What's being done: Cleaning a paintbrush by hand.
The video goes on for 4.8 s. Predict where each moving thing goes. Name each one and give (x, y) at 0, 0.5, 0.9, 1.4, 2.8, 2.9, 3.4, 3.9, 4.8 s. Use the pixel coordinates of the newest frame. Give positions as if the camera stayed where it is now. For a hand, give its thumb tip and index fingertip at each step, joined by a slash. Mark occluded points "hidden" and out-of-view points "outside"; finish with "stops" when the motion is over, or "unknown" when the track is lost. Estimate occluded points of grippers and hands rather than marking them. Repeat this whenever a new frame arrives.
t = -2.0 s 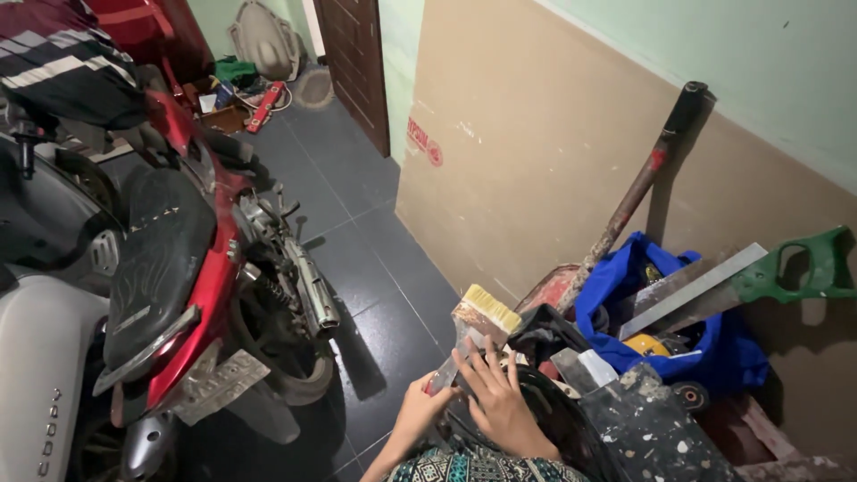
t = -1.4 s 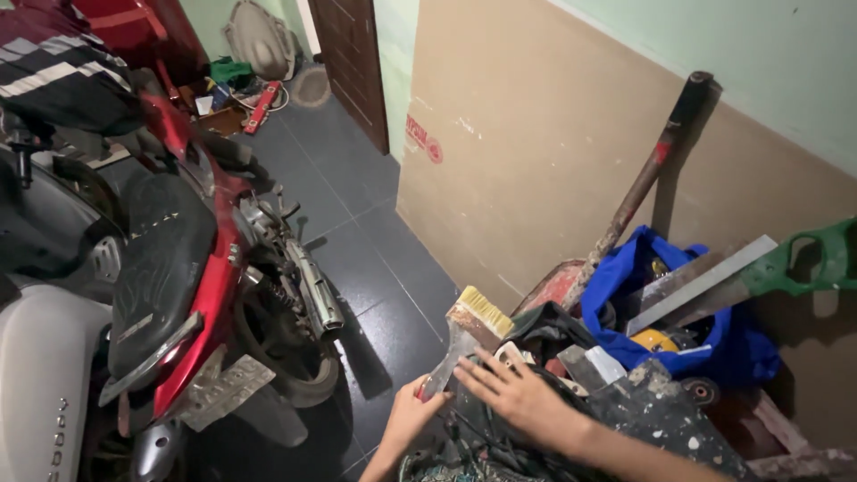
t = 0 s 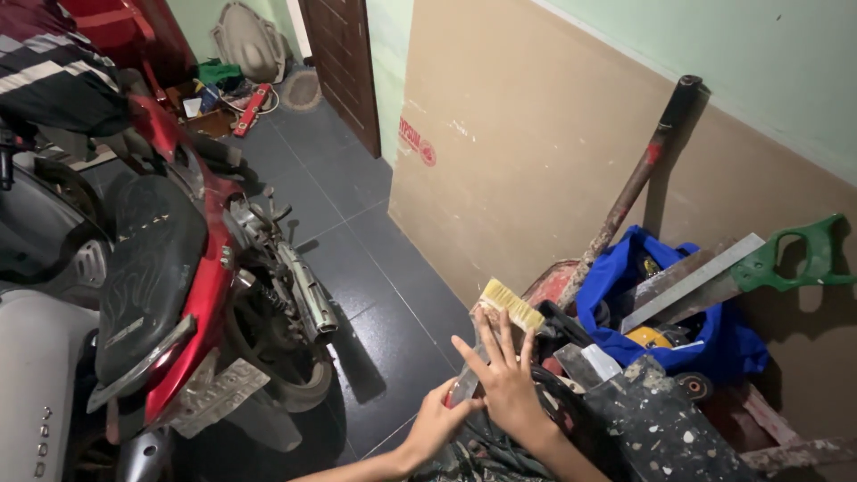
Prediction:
wide paintbrush with yellow bristles: (495, 332) (473, 326) (457, 324) (470, 331) (465, 321) stops
left hand: (478, 401)/(479, 391) (468, 400)/(467, 390) (451, 391)/(449, 375) (452, 398)/(455, 383) (447, 393)/(452, 388) (447, 394)/(453, 390) stops
right hand: (471, 397)/(452, 334) (471, 390)/(458, 330) (454, 387)/(458, 328) (473, 387)/(491, 330) (519, 351)/(519, 341) (512, 345)/(508, 333) (490, 360)/(488, 337) (494, 352)/(498, 350) (471, 363)/(490, 317)

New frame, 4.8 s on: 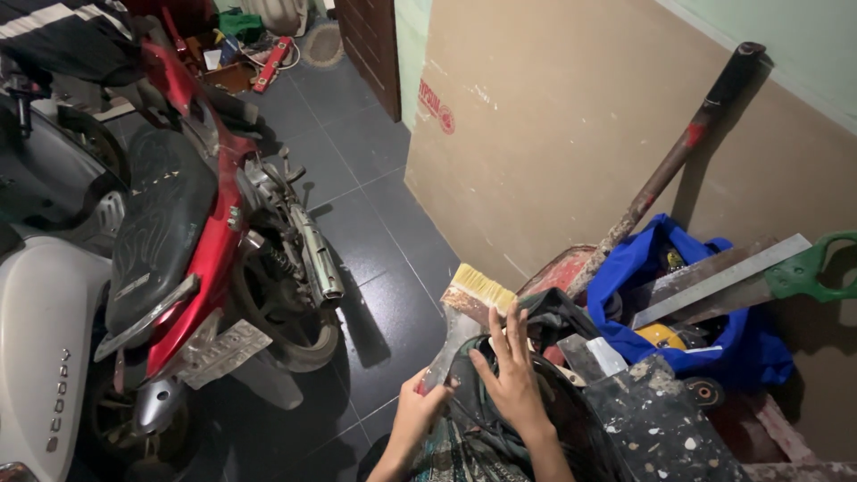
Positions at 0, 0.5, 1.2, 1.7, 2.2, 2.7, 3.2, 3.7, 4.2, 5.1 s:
right hand: (473, 354)/(495, 307) (478, 353)/(516, 308) (488, 354)/(498, 312) (480, 359)/(496, 310) (477, 372)/(485, 315) (478, 366)/(501, 313) (478, 375)/(490, 316) (478, 372)/(488, 319) (478, 380)/(487, 322) (470, 383)/(475, 331)

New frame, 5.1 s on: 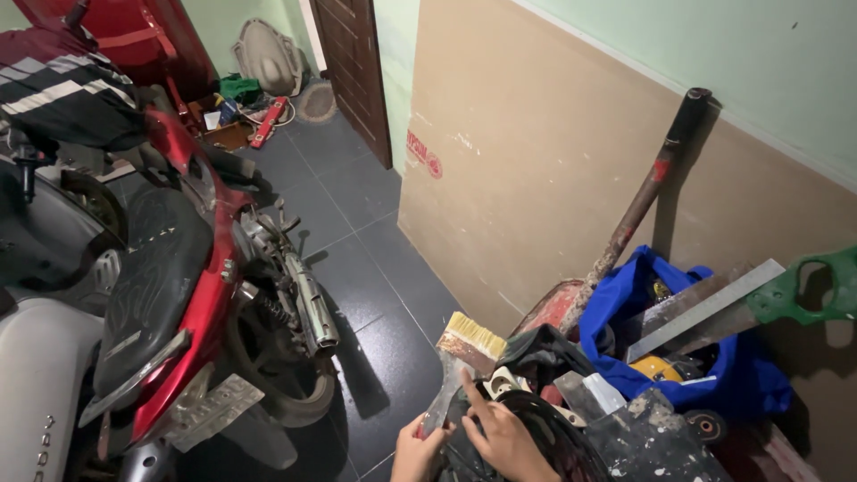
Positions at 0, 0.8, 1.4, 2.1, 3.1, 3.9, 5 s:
right hand: (465, 424)/(468, 370) (466, 428)/(462, 373) (470, 435)/(454, 379) (470, 416)/(484, 362) (478, 401)/(490, 362) (496, 393)/(501, 360) (501, 391)/(489, 365)

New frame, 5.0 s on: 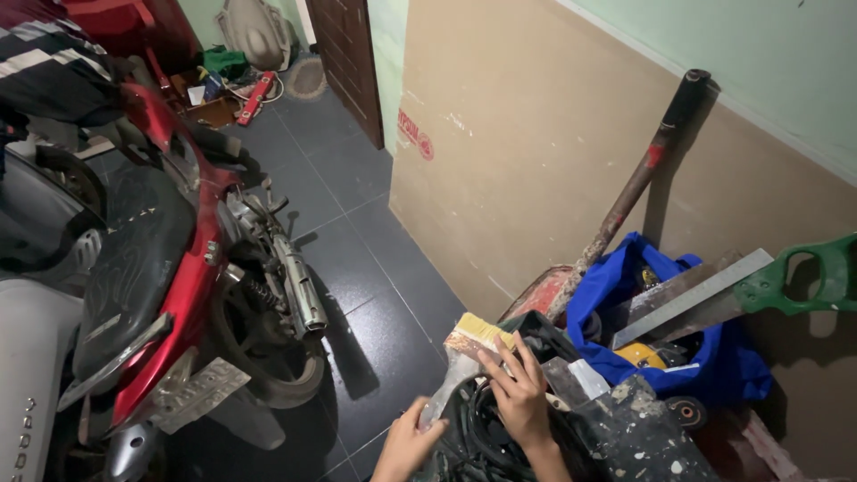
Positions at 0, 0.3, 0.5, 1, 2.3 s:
wide paintbrush with yellow bristles: (467, 353) (462, 362) (458, 366) (455, 351) (440, 352)
left hand: (444, 423)/(435, 409) (449, 419)/(430, 405) (445, 413)/(430, 419) (441, 410)/(444, 431) (416, 401)/(440, 430)
right hand: (494, 377)/(482, 352) (485, 383)/(469, 361) (476, 384)/(472, 347) stops

